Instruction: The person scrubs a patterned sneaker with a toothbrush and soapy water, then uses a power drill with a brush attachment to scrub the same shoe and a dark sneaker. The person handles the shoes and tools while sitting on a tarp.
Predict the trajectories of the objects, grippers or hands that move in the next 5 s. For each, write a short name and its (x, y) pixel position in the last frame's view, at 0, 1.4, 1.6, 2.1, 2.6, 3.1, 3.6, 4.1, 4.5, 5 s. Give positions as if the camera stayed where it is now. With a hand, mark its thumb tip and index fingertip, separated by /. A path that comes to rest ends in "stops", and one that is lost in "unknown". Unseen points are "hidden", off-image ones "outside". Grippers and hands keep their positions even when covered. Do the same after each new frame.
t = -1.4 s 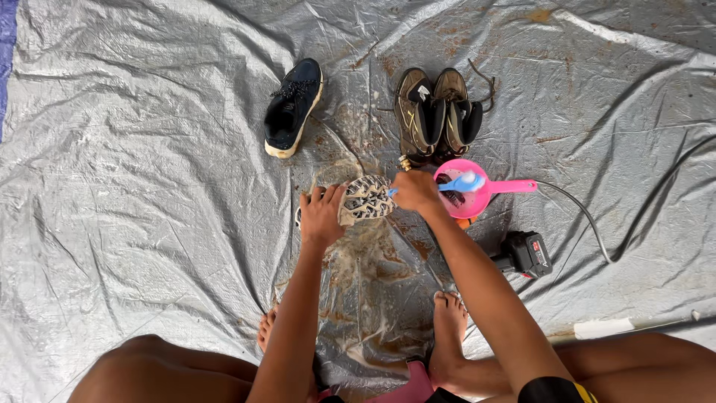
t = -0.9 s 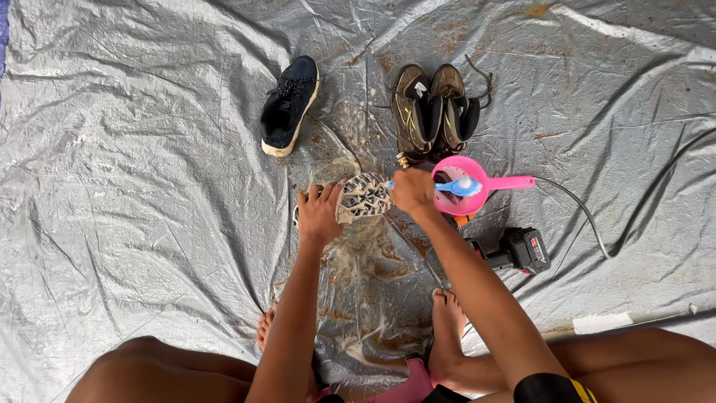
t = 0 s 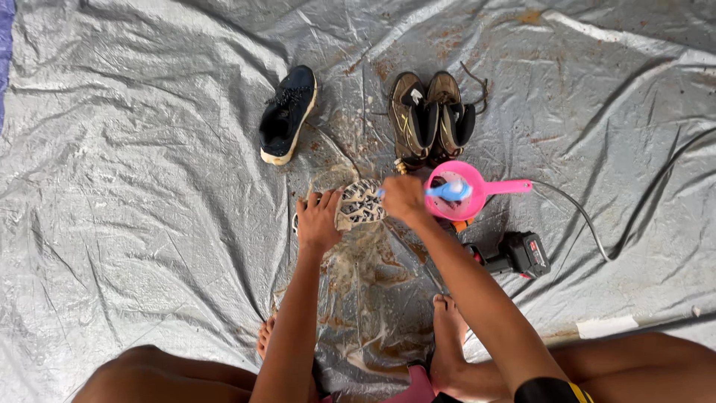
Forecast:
blue long-handled scrub brush: (426, 193) (426, 194) (417, 199) (418, 197) (421, 201) (424, 202) (417, 187) (411, 189) (399, 189) (412, 210)
right hand: (383, 201)/(388, 196) (382, 193)/(382, 192) (375, 202)/(373, 196) (372, 200)/(375, 199) (379, 196)/(386, 194) (382, 195)/(382, 190) (377, 199)/(382, 196) (367, 196)/(373, 192) (354, 194)/(368, 202) (378, 202)/(383, 201)

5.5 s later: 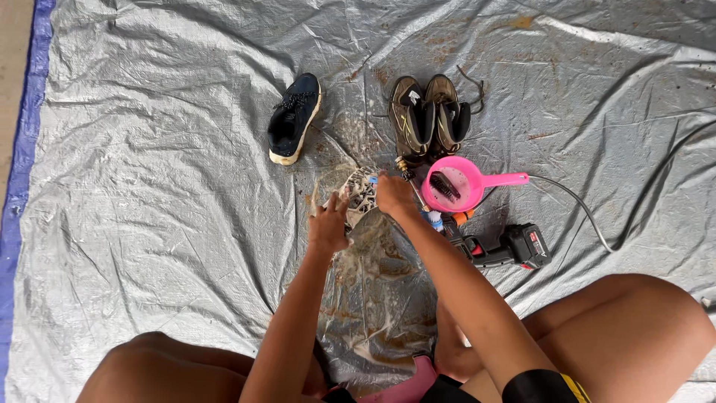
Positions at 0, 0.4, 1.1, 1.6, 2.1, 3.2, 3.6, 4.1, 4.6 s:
sneaker with black and white patterned sole: (352, 200) (353, 215) stops
blue long-handled scrub brush: (406, 201) (393, 197) (365, 172) (373, 176) (368, 193) (363, 195) (364, 194) (365, 194) (368, 203)
left hand: (350, 244)/(346, 200) (351, 254)/(345, 209) stops
right hand: (381, 188)/(385, 173) (362, 199)/(366, 195) (351, 187)/(348, 183) (369, 176)/(376, 177) (370, 230)/(363, 206) (372, 218)/(365, 186) (377, 220)/(365, 186) (375, 215)/(365, 185) (372, 238)/(366, 199)

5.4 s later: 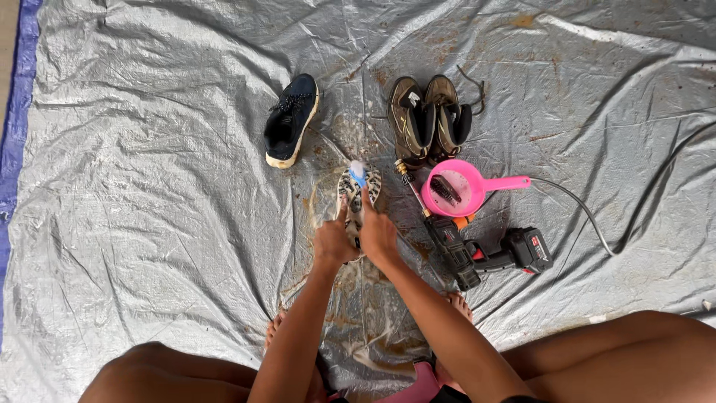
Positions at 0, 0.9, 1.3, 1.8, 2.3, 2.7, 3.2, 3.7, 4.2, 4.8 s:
blue long-handled scrub brush: (365, 196) (376, 212) (376, 208) (381, 198) (386, 207) (377, 216) (374, 212) (369, 231) (367, 215) (369, 227)
right hand: (368, 227)/(364, 188) (375, 248)/(375, 207) (376, 239)/(375, 200) (380, 225)/(382, 186) (389, 234)/(381, 200) (368, 253)/(379, 211) (372, 244)/(377, 203) (374, 265)/(369, 224) (368, 246)/(363, 207) (376, 260)/(365, 222)

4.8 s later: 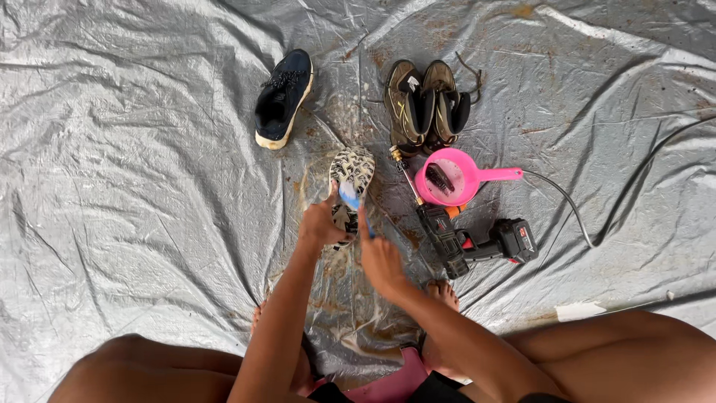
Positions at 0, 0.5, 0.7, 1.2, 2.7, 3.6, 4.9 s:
blue long-handled scrub brush: (362, 215) (371, 192) (374, 198) (369, 193) (361, 208) (364, 206) (368, 189)
right hand: (369, 248)/(359, 210) (374, 223)/(369, 189) (378, 231)/(372, 195) (373, 222)/(379, 192) (365, 241)/(370, 207) (367, 244)/(374, 208) (378, 203)/(382, 207)

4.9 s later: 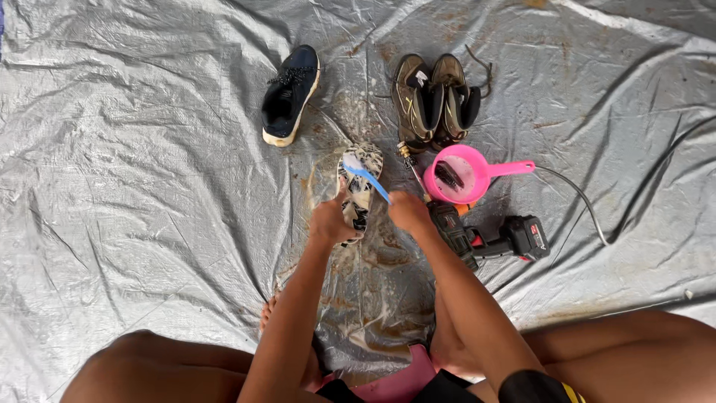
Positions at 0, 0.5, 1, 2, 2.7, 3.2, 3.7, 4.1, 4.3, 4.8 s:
blue long-handled scrub brush: (377, 186) (379, 182) (387, 181) (411, 209) (400, 199) (396, 202) (392, 194) (380, 183) (370, 175) (382, 173)
left hand: (363, 234)/(344, 182) (365, 236)/(348, 187) (366, 235)/(350, 186) (367, 236)/(350, 181) (367, 235)/(349, 183) (369, 236)/(352, 183) (365, 234)/(348, 181) (372, 234)/(346, 181) (379, 230)/(348, 188) (347, 216)/(375, 179)
right hand: (388, 200)/(391, 204) (392, 203)/(396, 201) (396, 205)/(401, 205) (419, 222)/(421, 229) (404, 225)/(404, 228) (396, 232)/(394, 232) (399, 209)/(401, 216) (384, 205)/(388, 209) (379, 195)/(380, 189) (393, 190)/(390, 206)

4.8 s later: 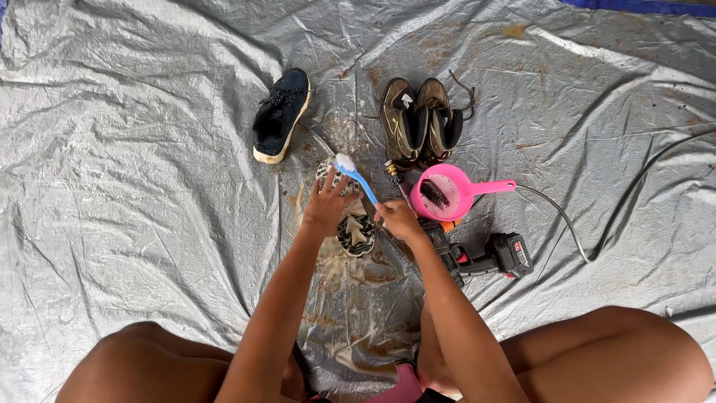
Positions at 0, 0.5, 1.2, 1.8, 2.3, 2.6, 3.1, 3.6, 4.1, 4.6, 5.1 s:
sneaker with black and white patterned sole: (348, 209) (335, 206) (333, 206) (333, 209) (319, 218) (319, 218) (319, 218) (336, 212) (344, 206) stops
blue long-handled scrub brush: (367, 189) (385, 164) (392, 168) (352, 227) (347, 192) (356, 178) (366, 186) (388, 188) (367, 221) (360, 211) (354, 207)
left hand: (333, 231)/(360, 195) (357, 220)/(327, 188) (344, 238)/(322, 194) (342, 231)/(323, 192) (359, 193)/(360, 199) (356, 193)/(351, 179) (366, 194)/(358, 168) (340, 240)/(335, 195) (348, 224)/(329, 185) (350, 245)/(331, 193) (352, 250)/(335, 198)
right hand: (378, 206)/(375, 221) (390, 165)/(397, 157) (437, 131)/(408, 129) (341, 194)/(343, 164) (357, 163)/(380, 142) (357, 185)/(344, 164) (367, 176)/(357, 167) (383, 168)/(372, 170) (361, 193)/(362, 186) (355, 196)/(353, 177) (341, 195)/(339, 183)

